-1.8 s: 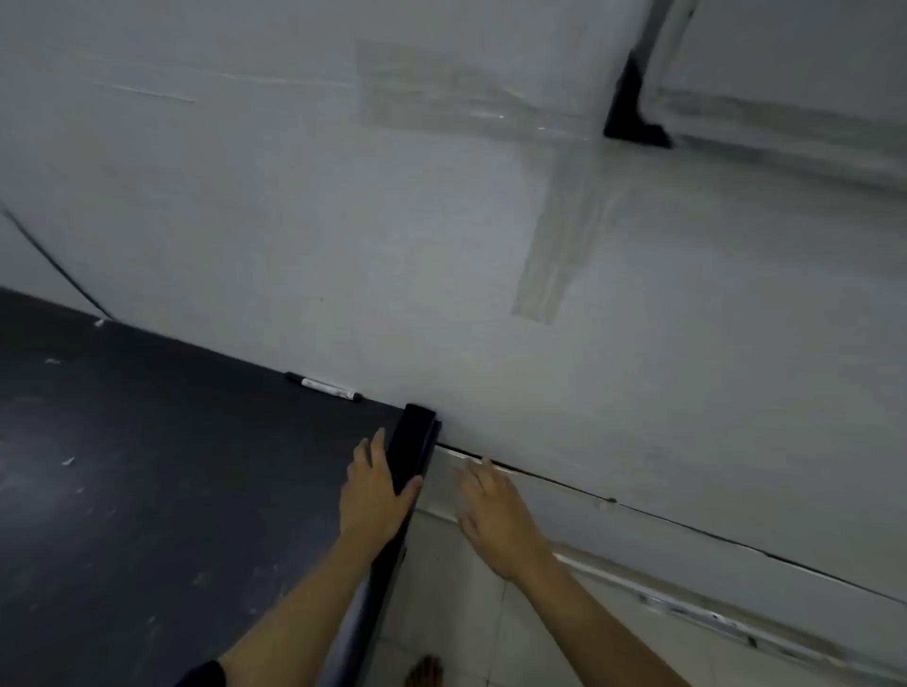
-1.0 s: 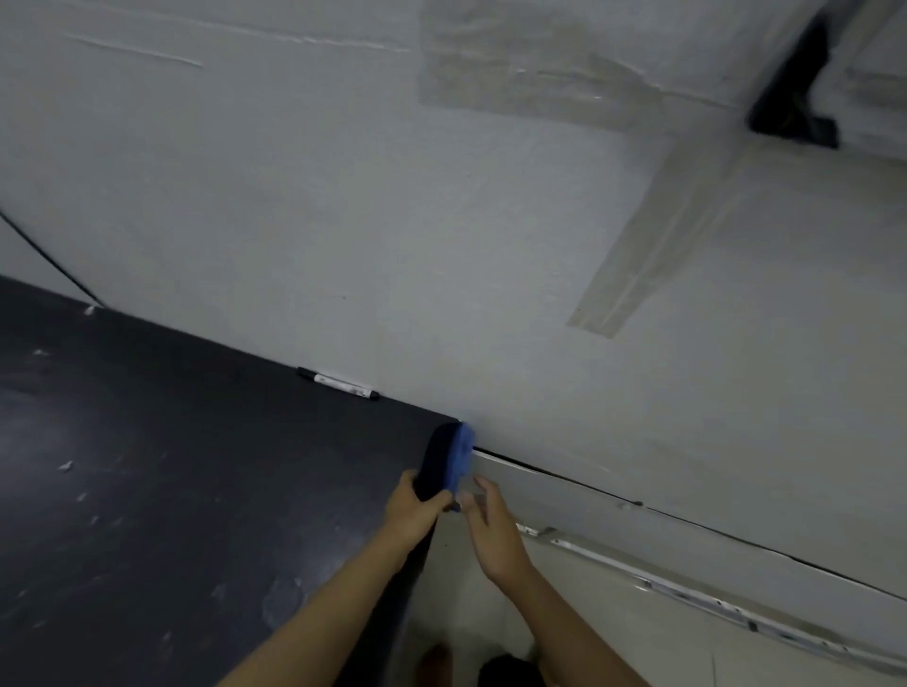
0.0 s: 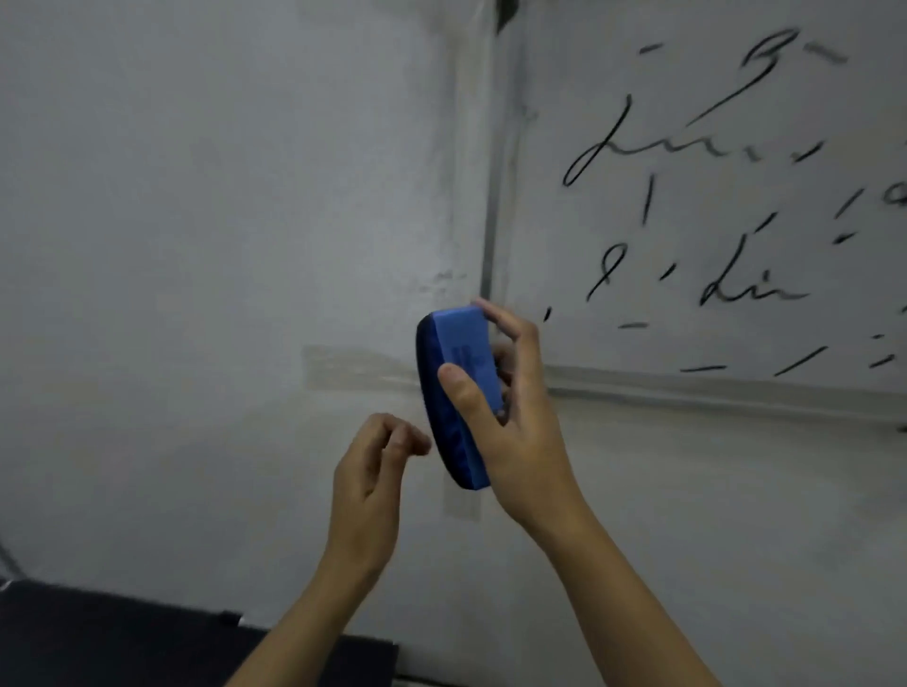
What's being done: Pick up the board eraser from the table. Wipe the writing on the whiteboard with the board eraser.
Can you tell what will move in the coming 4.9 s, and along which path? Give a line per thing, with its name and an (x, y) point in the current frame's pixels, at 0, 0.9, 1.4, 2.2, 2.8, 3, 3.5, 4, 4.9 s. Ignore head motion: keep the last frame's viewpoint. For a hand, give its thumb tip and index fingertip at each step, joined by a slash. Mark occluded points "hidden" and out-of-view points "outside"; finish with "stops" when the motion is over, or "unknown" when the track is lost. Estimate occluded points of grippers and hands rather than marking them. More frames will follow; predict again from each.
blue board eraser: (459, 394) (685, 134) (782, 91) (845, 29) (724, 149) (886, 69) (620, 149) (616, 182) (664, 81)
left hand: (405, 423)/(428, 444) (585, 104)/(562, 0) (569, 109)/outside (566, 111)/outside (567, 113)/outside (565, 112)/(557, 1) (514, 112)/(519, 0) (510, 126)/(514, 15) (535, 127)/(537, 36)
right hand: (448, 366)/(475, 302) (643, 164)/(729, 35) (721, 123)/outside (780, 64)/outside (685, 180)/(768, 43) (810, 90)/outside (582, 194)/(631, 58) (597, 220)/(629, 95) (623, 129)/outside

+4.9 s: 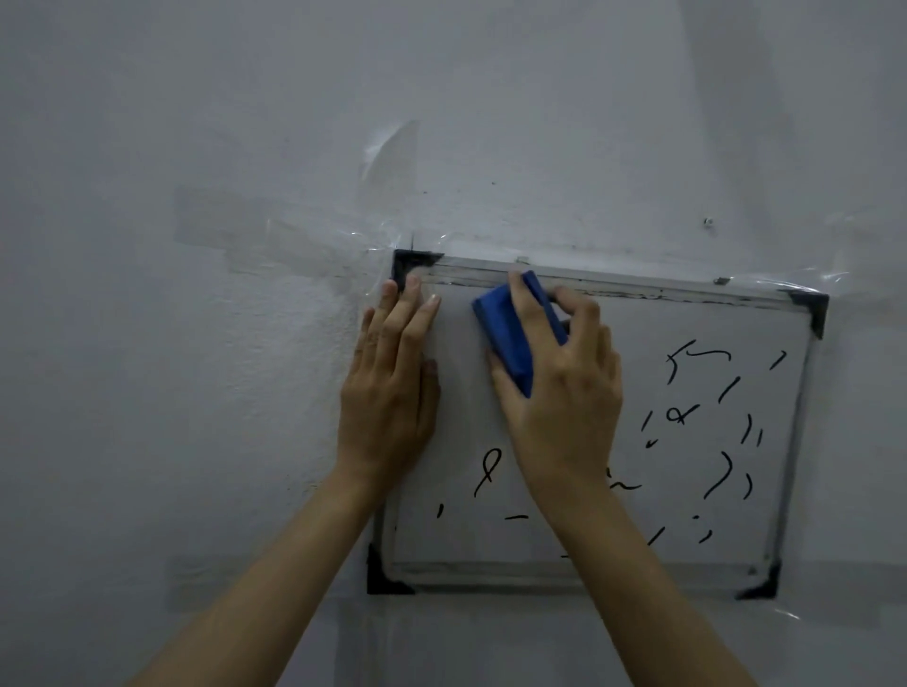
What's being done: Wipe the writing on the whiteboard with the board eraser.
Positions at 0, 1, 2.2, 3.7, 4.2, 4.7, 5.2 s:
blue board eraser: (516, 331) (596, 370) (619, 348) (684, 360) (697, 362) (670, 401) (722, 372)
left hand: (426, 352)/(425, 294) (469, 355)/(462, 284) stops
right hand: (491, 360)/(530, 278) (567, 390)/(616, 318) (591, 363)/(638, 293) (651, 371)/(713, 308) (662, 372)/(730, 312) (637, 413)/(689, 348) (688, 378)/(750, 319)

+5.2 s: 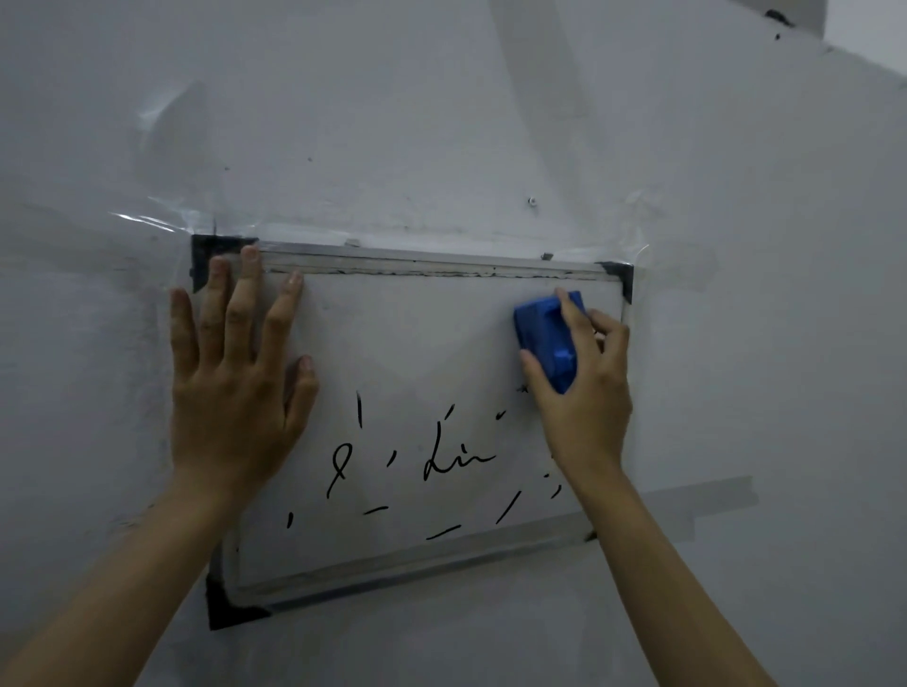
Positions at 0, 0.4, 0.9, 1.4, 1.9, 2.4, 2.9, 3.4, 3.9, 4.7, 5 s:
blue board eraser: (553, 341) (554, 357) (561, 370) (546, 383) (590, 357) (610, 349) (588, 373) (600, 354) (417, 362) (292, 341) (322, 385)
left hand: (302, 348)/(283, 268) (300, 350)/(282, 271) (298, 348)/(282, 269) (298, 347)/(281, 268) (300, 350)/(283, 271) (299, 349)/(283, 269) (297, 349)/(280, 271) (299, 349)/(285, 272) (300, 353)/(284, 274) (319, 372)/(250, 287) (328, 413)/(288, 324)
right hand: (526, 350)/(571, 291) (528, 364)/(576, 306) (529, 375)/(580, 320) (519, 393)/(563, 331) (565, 357)/(611, 303) (583, 350)/(635, 309) (563, 372)/(609, 324) (571, 354)/(623, 313) (387, 379)/(433, 302) (471, 304)/(485, 234) (505, 306)/(515, 248)

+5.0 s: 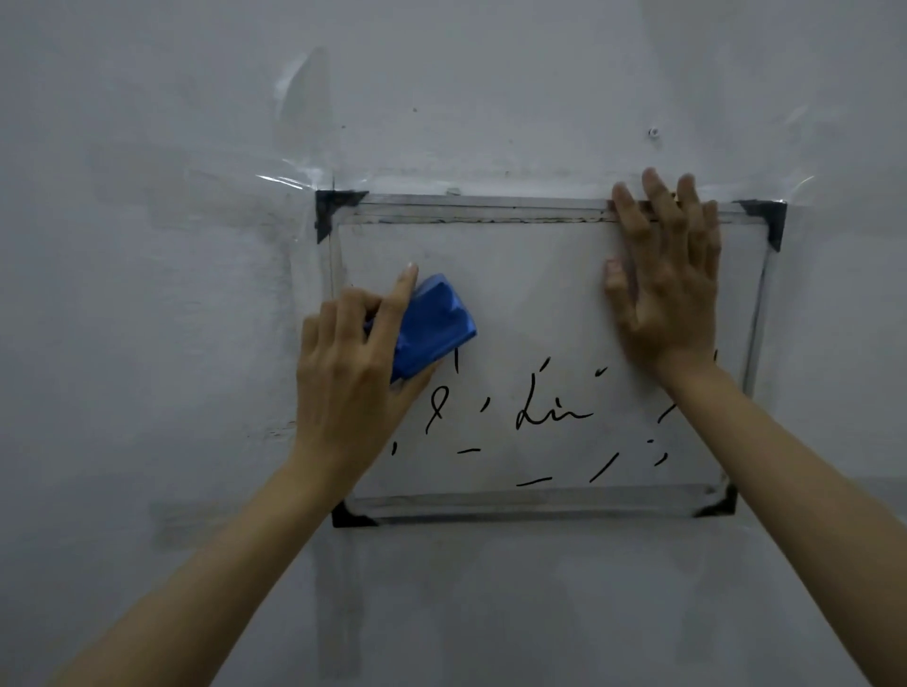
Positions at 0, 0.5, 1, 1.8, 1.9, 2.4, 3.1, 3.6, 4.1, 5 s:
blue board eraser: (422, 327) (447, 353) (442, 354) (421, 395) (419, 403) (401, 445) (437, 422) (462, 397) (484, 411) (459, 398)
left hand: (427, 355)/(393, 269) (451, 372)/(440, 300) (439, 373)/(435, 300) (421, 407)/(416, 345) (417, 423)/(412, 360) (392, 460)/(402, 396) (426, 432)/(429, 369) (453, 413)/(452, 350) (474, 427)/(483, 367) (444, 417)/(453, 355)

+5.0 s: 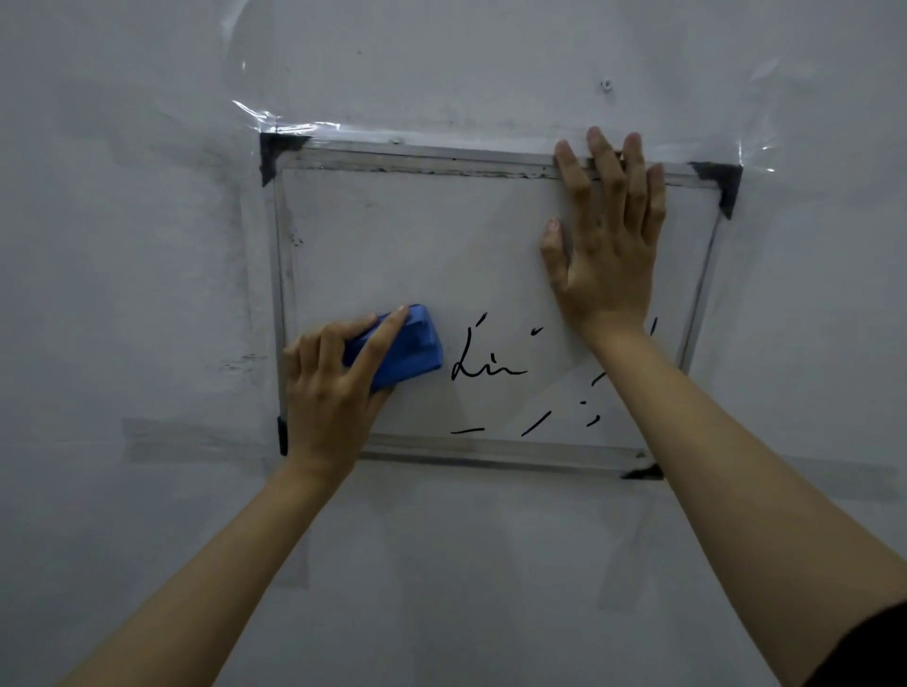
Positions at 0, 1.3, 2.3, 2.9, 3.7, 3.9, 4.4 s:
blue board eraser: (395, 347) (443, 287) (519, 304) (493, 401) (528, 393) (547, 432) (558, 448)
left hand: (385, 365)/(385, 304) (447, 308)/(426, 232) (513, 318)/(517, 255) (460, 396)/(506, 363) (519, 400)/(537, 351) (521, 427)/(562, 394) (535, 431)/(586, 415)
right hand: (558, 213)/(572, 142) (663, 313)/(703, 256) stops

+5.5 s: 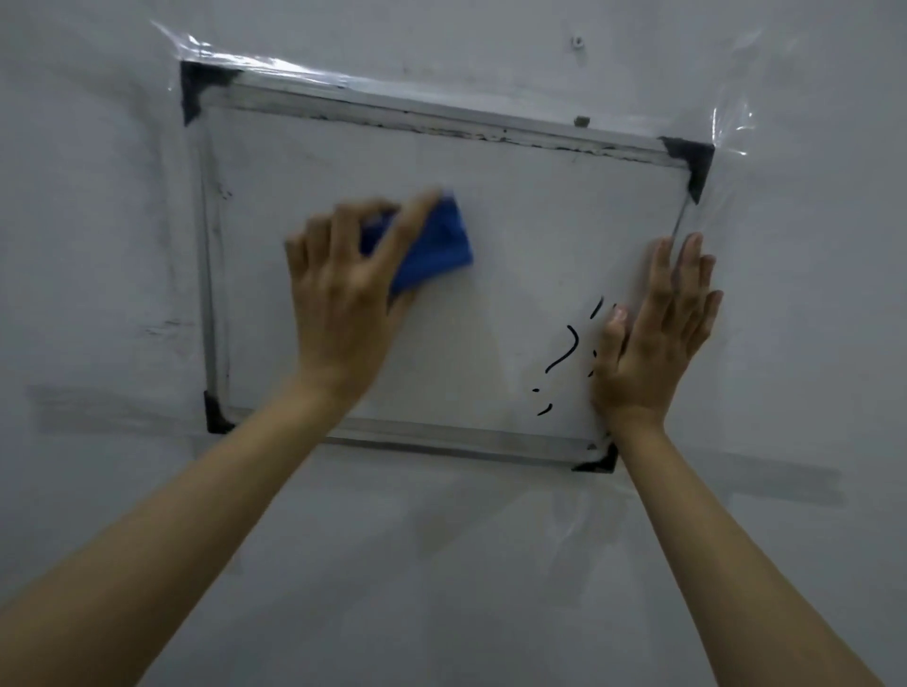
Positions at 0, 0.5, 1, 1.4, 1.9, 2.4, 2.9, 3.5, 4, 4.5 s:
blue board eraser: (418, 245) (461, 317) (484, 296) (531, 325) (584, 320) (563, 352) (537, 407) (597, 392) (617, 321) (606, 267)
left hand: (410, 259)/(409, 189) (448, 338)/(458, 268) (497, 327)/(465, 234) (521, 360)/(516, 282) (413, 314)/(424, 252) (414, 313)/(425, 243) stops
right hand: (625, 303)/(674, 244) (625, 304)/(673, 245) (614, 323)/(617, 288) (526, 324)/(575, 273) (551, 335)/(608, 260) (540, 368)/(590, 298) (518, 426)/(547, 357) (569, 405)/(620, 343) (586, 331)/(645, 264) (572, 284)/(632, 202)

